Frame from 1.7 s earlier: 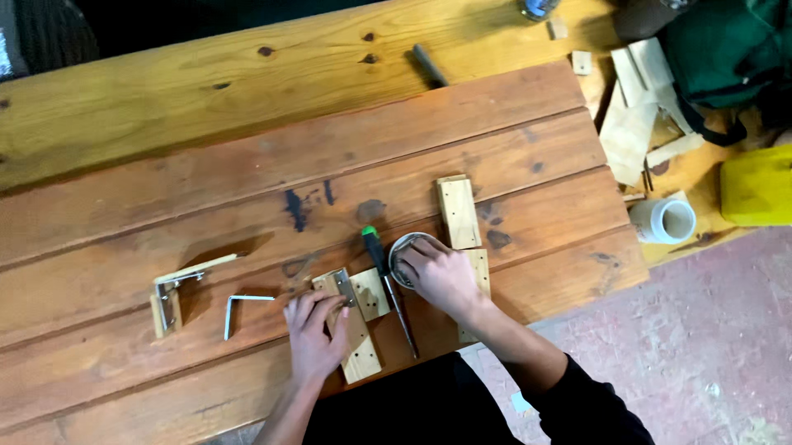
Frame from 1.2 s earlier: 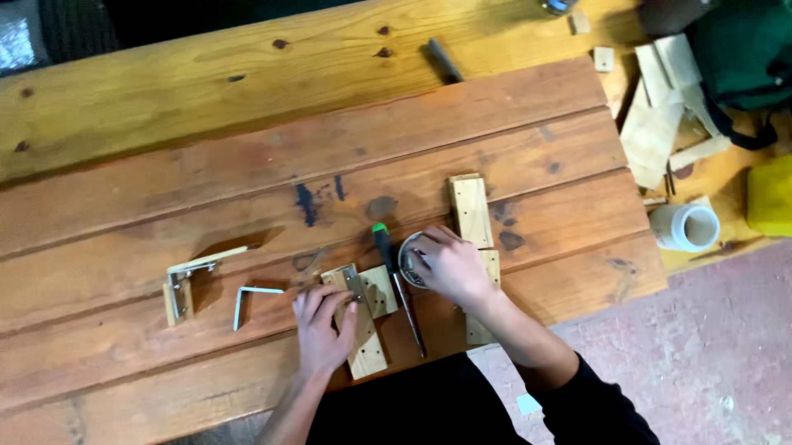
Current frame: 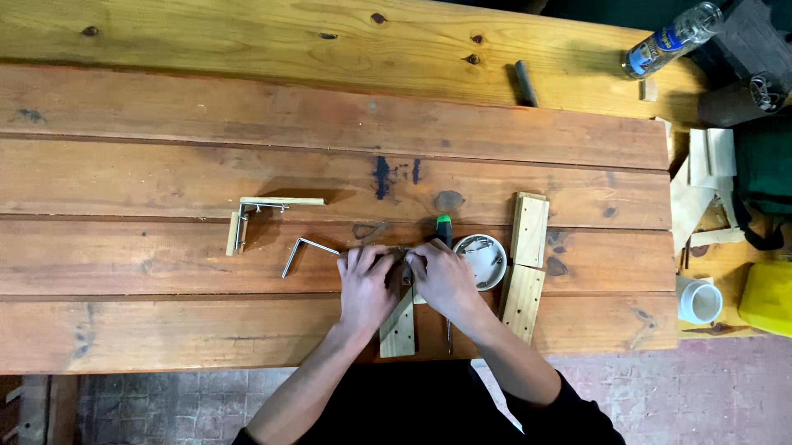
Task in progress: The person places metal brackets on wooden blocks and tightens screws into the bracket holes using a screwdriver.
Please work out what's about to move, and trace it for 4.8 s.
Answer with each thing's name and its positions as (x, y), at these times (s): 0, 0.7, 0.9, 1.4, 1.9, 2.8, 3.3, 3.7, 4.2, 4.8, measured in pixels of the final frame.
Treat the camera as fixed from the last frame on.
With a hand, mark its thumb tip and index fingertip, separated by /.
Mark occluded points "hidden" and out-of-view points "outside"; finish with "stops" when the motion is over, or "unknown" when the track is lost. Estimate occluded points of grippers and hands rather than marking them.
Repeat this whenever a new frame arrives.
green and black screwdriver: (445, 244) (445, 244) (444, 274) (501, 267) (473, 264) (457, 269) (448, 278) (472, 282) (446, 284) (443, 284)
right hand: (409, 258)/(412, 257) (440, 296)/(448, 286) (441, 295)/(446, 289) (449, 265)/(456, 264) (434, 261)/(430, 258) (427, 268)/(425, 266) (415, 273)/(422, 267) (431, 275)/(428, 273) (417, 272)/(425, 272) (426, 276)/(423, 276)

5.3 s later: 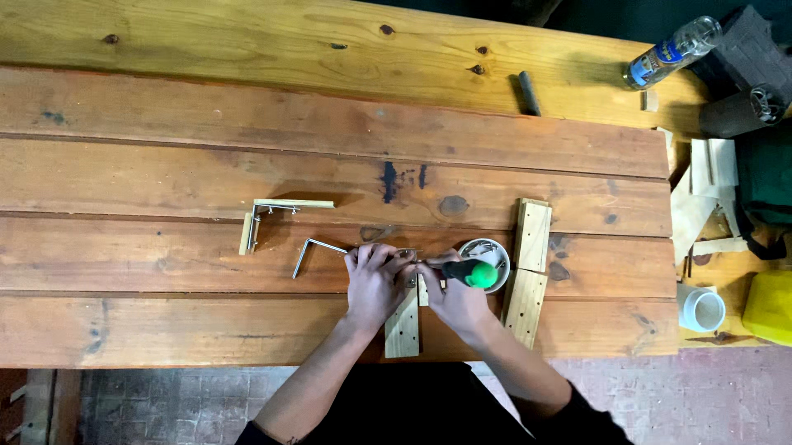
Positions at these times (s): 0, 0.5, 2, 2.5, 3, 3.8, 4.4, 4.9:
green and black screwdriver: (457, 269) (455, 260) (474, 235) (440, 274) stops
long wooden block with metal bracket: (402, 310) (403, 310) (404, 309) (394, 290) (392, 278) (485, 230) (441, 236) (437, 241)
small square wooden block: (423, 290) (423, 290) (423, 290) (423, 290) (423, 290) (437, 287) (414, 274) (414, 273)
left hand: (412, 267)/(412, 260) (409, 268)/(412, 262) (406, 270)/(409, 257) (409, 316)/(379, 274) (372, 309)/(388, 284) (420, 295)/(428, 289) (409, 294)/(407, 286) (408, 294)/(403, 278)
right hand: (416, 263)/(427, 265) (418, 260)/(426, 262) (457, 281)/(460, 278) (447, 306)/(458, 289) (464, 269)/(463, 252) (466, 258)/(474, 235) (423, 245)/(438, 229) (418, 250)/(428, 230)

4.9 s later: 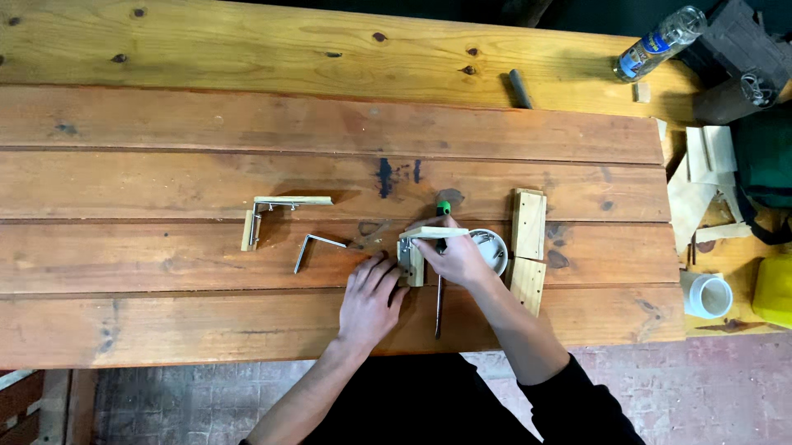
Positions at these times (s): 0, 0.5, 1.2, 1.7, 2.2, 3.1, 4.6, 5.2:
green and black screwdriver: (441, 274) (441, 274) (441, 274) (441, 274) (441, 274) (441, 274) (481, 238) (468, 264)
long wooden block with metal bracket: (433, 234) (434, 236) (427, 243) (417, 243) (427, 244) (432, 233) stops
left hand: (407, 285)/(400, 270) (410, 286)/(403, 265) (407, 275)/(411, 268) (407, 270)/(415, 263) (409, 275)/(414, 265) (408, 273)/(410, 266) (409, 268)/(411, 256) (412, 268)/(412, 259)
right hand: (415, 242)/(424, 223) (421, 244)/(430, 228) (480, 263)/(492, 243) (480, 278)/(461, 268) (464, 265)/(463, 265) (413, 252)/(412, 250) (456, 274)/(458, 272) (423, 255)/(431, 248)

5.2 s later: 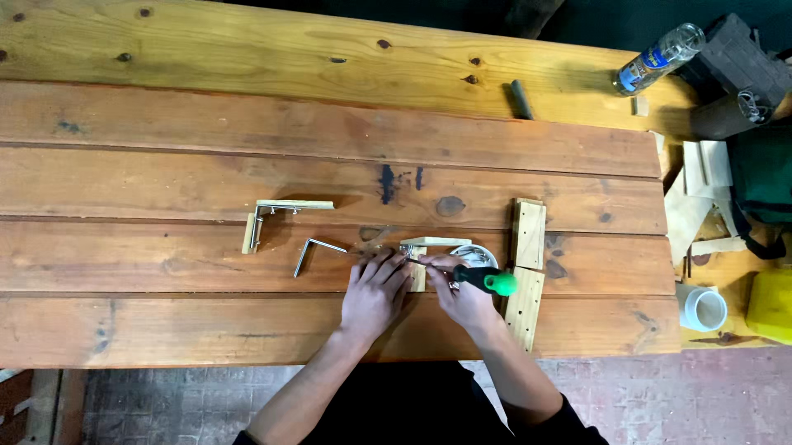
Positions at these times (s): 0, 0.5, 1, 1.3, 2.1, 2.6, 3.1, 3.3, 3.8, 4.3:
green and black screwdriver: (468, 274) (442, 277) (448, 270) (438, 268) (447, 261) (429, 268) (432, 267) (429, 263) stops
right hand: (424, 265)/(432, 258) (419, 266)/(416, 267) (413, 264)/(415, 260) (414, 265)/(414, 262) (413, 258)/(422, 256) (416, 266)/(417, 262) (414, 263)/(420, 265) (410, 262)/(423, 264) (408, 259)/(414, 263) (408, 259)/(423, 260)

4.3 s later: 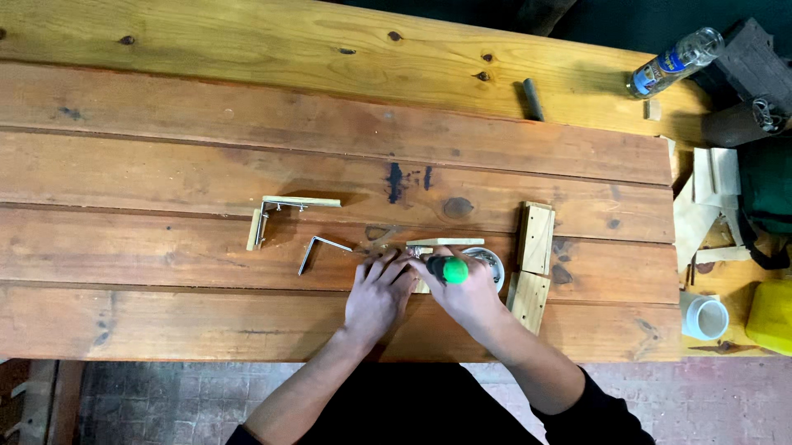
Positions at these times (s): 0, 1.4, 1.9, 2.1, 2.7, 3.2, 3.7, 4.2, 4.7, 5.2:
green and black screwdriver: (438, 266) (430, 276) (473, 272) (457, 275) stops
small square wooden block: (420, 281) (419, 273) (422, 271) (423, 270) (425, 271) (427, 271) (425, 272) (424, 268) (421, 264) (423, 261)
right hand: (416, 262)/(432, 263) (419, 265)/(431, 273) (449, 298)/(462, 298) (441, 296)/(450, 294) (439, 294)/(444, 293) (460, 274)/(461, 276) (461, 271)/(468, 277) (434, 284)/(430, 276) (422, 275)/(422, 275) (423, 279)/(425, 278)

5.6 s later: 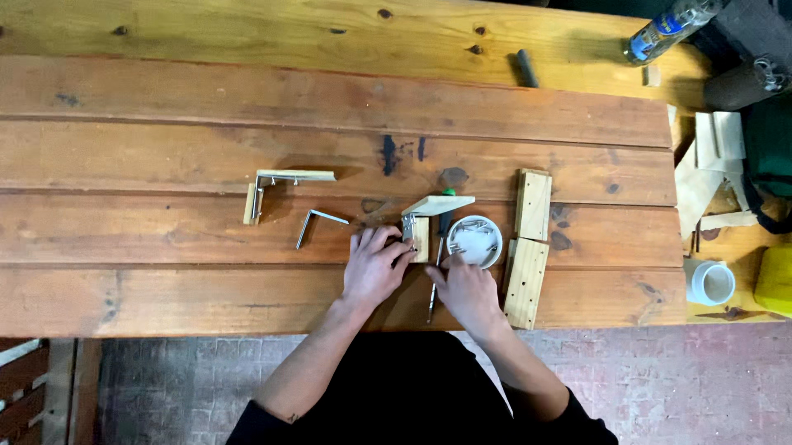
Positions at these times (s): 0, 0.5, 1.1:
green and black screwdriver: (439, 251) (493, 252) (476, 254)
right hand: (429, 272)/(442, 272) (445, 258)/(437, 254) (435, 253)/(439, 251)

